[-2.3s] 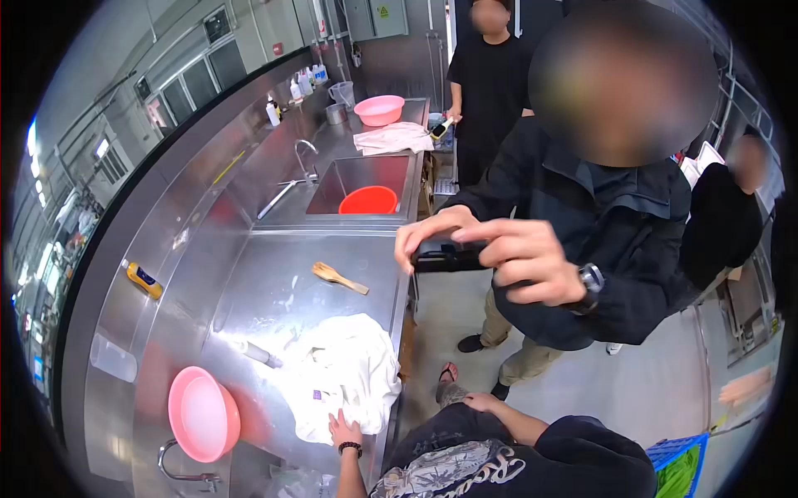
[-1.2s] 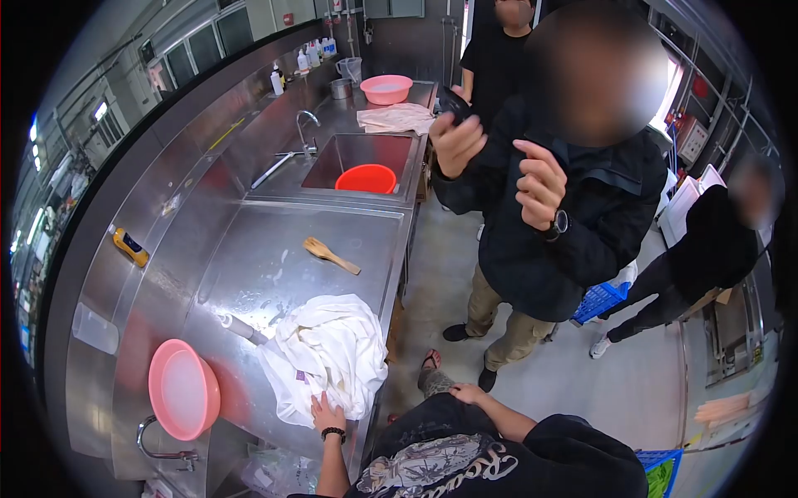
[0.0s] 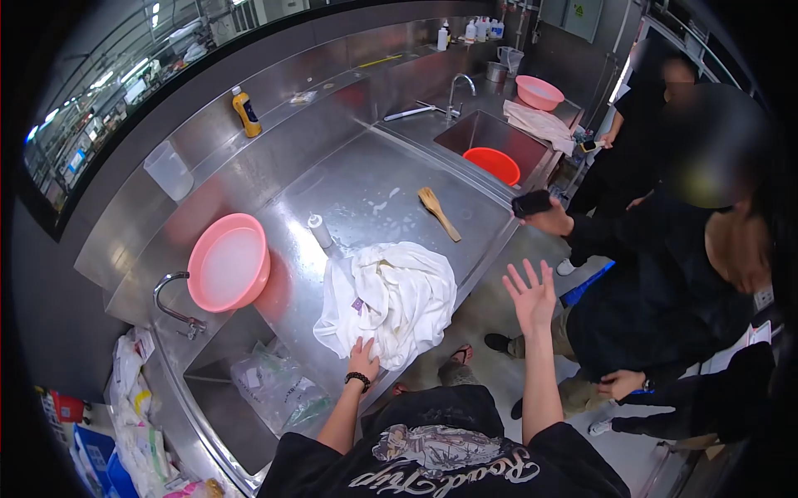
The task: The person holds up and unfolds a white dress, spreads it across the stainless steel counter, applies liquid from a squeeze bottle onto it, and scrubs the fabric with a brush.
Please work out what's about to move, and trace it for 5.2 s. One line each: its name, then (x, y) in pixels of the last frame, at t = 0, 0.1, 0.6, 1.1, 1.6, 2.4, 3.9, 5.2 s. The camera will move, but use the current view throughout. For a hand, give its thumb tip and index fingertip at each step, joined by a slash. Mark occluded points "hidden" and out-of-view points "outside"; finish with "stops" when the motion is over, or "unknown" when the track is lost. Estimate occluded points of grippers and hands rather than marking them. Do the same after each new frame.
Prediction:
small black device: (531, 203) (531, 203) (533, 299) (392, 253) (214, 245) (146, 228) (151, 223) (151, 223)
left hand: (377, 359)/(372, 339) (376, 359)/(371, 340) (376, 360)/(372, 339) (362, 371)/(349, 354) (368, 463)/(371, 468) (289, 423)/(297, 425) (392, 356)/(372, 340) (373, 338)/(357, 328)
right hand: (547, 271)/(542, 260) (541, 271)/(539, 261) (546, 299)/(540, 294) (400, 292)/(402, 282) (238, 264)/(229, 244) (155, 230)/(145, 218) (577, 233)/(573, 200) (439, 317)/(421, 302)

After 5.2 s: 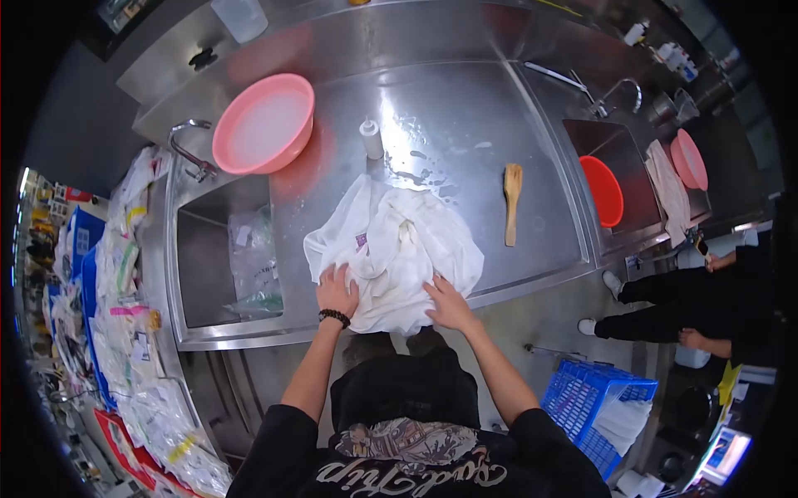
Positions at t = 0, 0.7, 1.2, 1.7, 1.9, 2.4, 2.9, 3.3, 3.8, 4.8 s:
white dress with beaded neckline: (395, 258) (392, 267) (396, 260) (390, 260) (366, 263) (384, 262) (381, 253) (385, 249) (426, 190) (356, 200)
white squeeze bottle: (372, 139) (372, 139) (372, 139) (372, 139) (372, 139) (443, 115) (497, 122) stops
left hand: (354, 284)/(347, 264) (343, 270)/(328, 247) (385, 258)/(390, 232) (275, 287)/(286, 283) (246, 309)/(254, 303) (277, 275)/(277, 276) (282, 245)/(277, 229) (284, 192)/(276, 160) unknown
right hand: (430, 308)/(425, 282) (432, 243)/(429, 236) (445, 244)/(441, 240) (426, 208)/(426, 199) (381, 159)/(389, 143) (433, 126)/(447, 116) (459, 155)/(472, 144) (364, 211)/(348, 196) (502, 60)/(481, 52) outside

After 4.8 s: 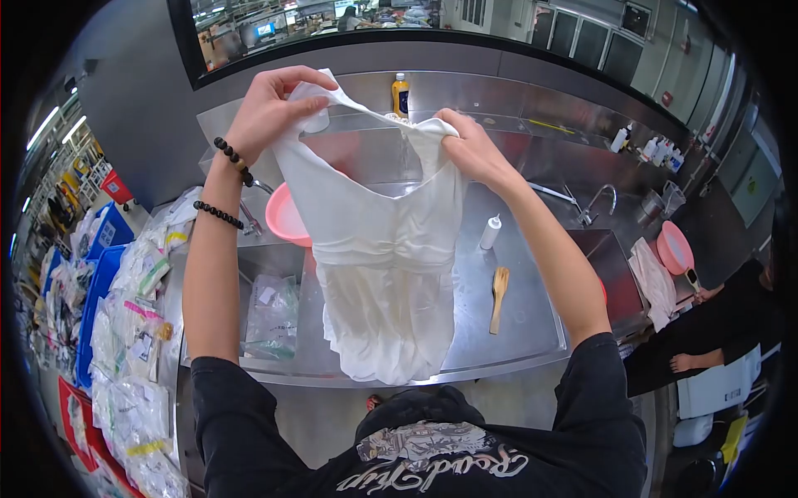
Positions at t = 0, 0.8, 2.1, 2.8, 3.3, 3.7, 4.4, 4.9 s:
white dress with beaded neckline: (384, 255) (369, 271) (428, 255) (411, 241) (406, 249) (419, 239) (410, 244) (393, 232)
left hand: (323, 105)/(331, 93) (287, 110)/(289, 92) (396, 237)/(415, 208) (334, 157)/(350, 174) (224, 86)/(258, 125) (357, 170)/(356, 156) (325, 118)/(343, 132) (319, 142)/(327, 162)
right hand: (446, 144)/(432, 133) (414, 200)/(421, 199) (460, 66)/(456, 63) (471, 92)/(470, 83) (458, 100)/(460, 92) (406, 100)/(412, 96) (489, 149)/(494, 147) (470, 90)/(459, 90)

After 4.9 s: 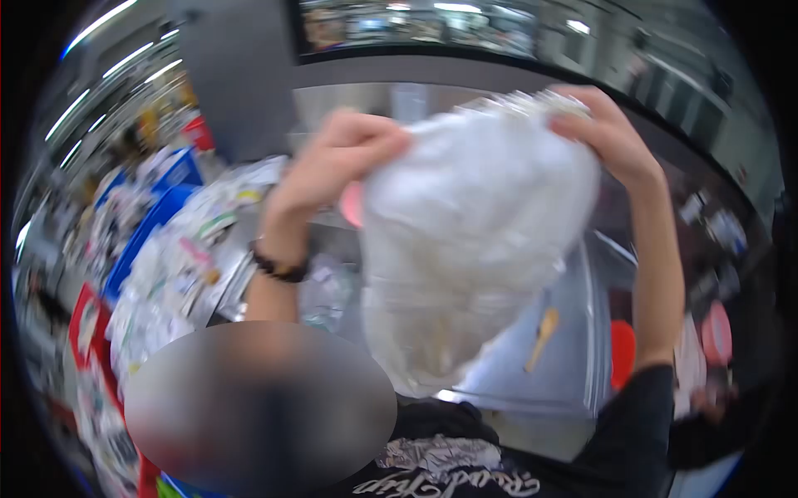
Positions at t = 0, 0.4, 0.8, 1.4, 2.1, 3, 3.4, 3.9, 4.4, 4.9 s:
white dress with beaded neckline: (455, 243) (432, 318) (403, 340) (445, 300) (461, 303) (454, 306) (452, 304) (458, 298) (476, 289) (462, 253)
left hand: (405, 142)/(409, 163) (441, 277)/(437, 272) (400, 349)/(407, 343) (416, 308)/(419, 280) (426, 275)/(427, 254) (465, 299)/(468, 288) (471, 329)/(475, 318) (491, 301)/(503, 290) (494, 245)/(494, 245) (477, 181)/(485, 180)
right hand: (555, 125)/(544, 122) (515, 223)/(514, 198) (467, 332)/(465, 321) (470, 326)/(470, 316) (494, 329)/(497, 326) (490, 311)/(495, 304) (499, 306)/(500, 299) (511, 312)/(508, 302) (507, 300)/(507, 298) (526, 229)/(524, 220)

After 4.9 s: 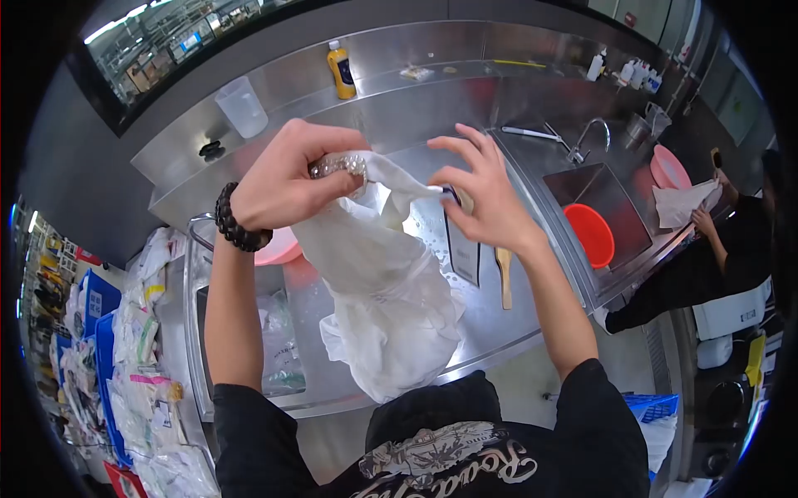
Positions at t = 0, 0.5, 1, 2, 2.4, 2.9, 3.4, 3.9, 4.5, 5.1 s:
white dress with beaded neckline: (380, 280) (309, 378) (267, 402) (241, 365) (234, 376) (213, 414) (292, 421) (302, 400) (392, 363) (387, 331)
left hand: (348, 181)/(359, 170) (263, 253)/(279, 235) (203, 266)/(193, 263) (114, 246)/(106, 207) (99, 174)/(85, 138) (100, 298)/(110, 248) (264, 384)/(285, 352) (247, 360)/(280, 301) (335, 370)/(364, 324) (362, 358)/(355, 327)
right hand: (445, 193)/(437, 185) (338, 263)/(323, 255) (216, 206)/(290, 211) (221, 133)/(304, 98) (105, 286)/(139, 193) (182, 355)/(180, 298) (250, 368)/(249, 349) (309, 330)/(298, 318) (406, 329)/(401, 337) (493, 289)/(504, 265)

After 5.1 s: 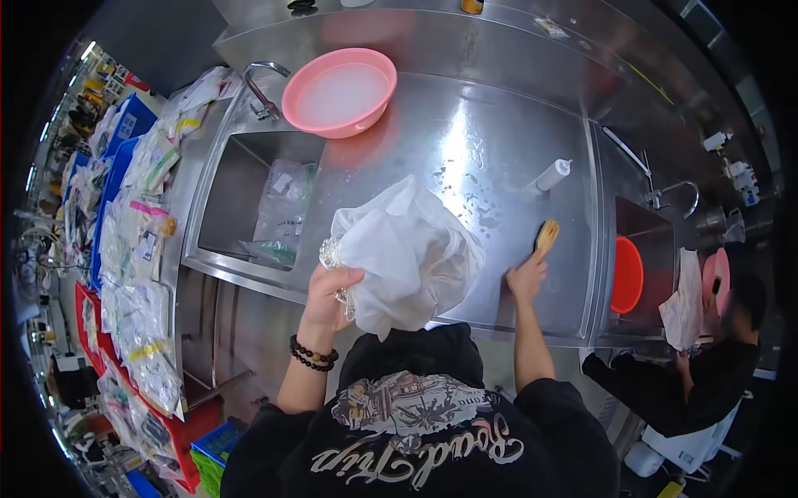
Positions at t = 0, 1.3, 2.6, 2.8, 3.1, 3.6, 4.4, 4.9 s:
white dress with beaded neckline: (401, 259) (390, 247) (419, 245) (421, 244) (411, 257) (399, 273) (402, 289) (372, 274)
wooden scrub brush: (542, 245) (343, 251) (384, 248) (401, 231) (520, 253) (541, 280) stops
left hand: (361, 275)/(371, 238) (336, 283)/(339, 222) (356, 285)/(359, 219) (361, 280)/(363, 202) (347, 297)/(350, 208) (327, 295)/(335, 201) (294, 333)/(309, 234) (265, 222)/(288, 97)
right hand: (517, 268)/(540, 253) (398, 278)/(368, 248) (418, 287)/(393, 262) (429, 275)/(411, 245) (511, 277)/(520, 253) (414, 279)/(407, 265) (459, 306)/(463, 295) (422, 241)/(422, 238)

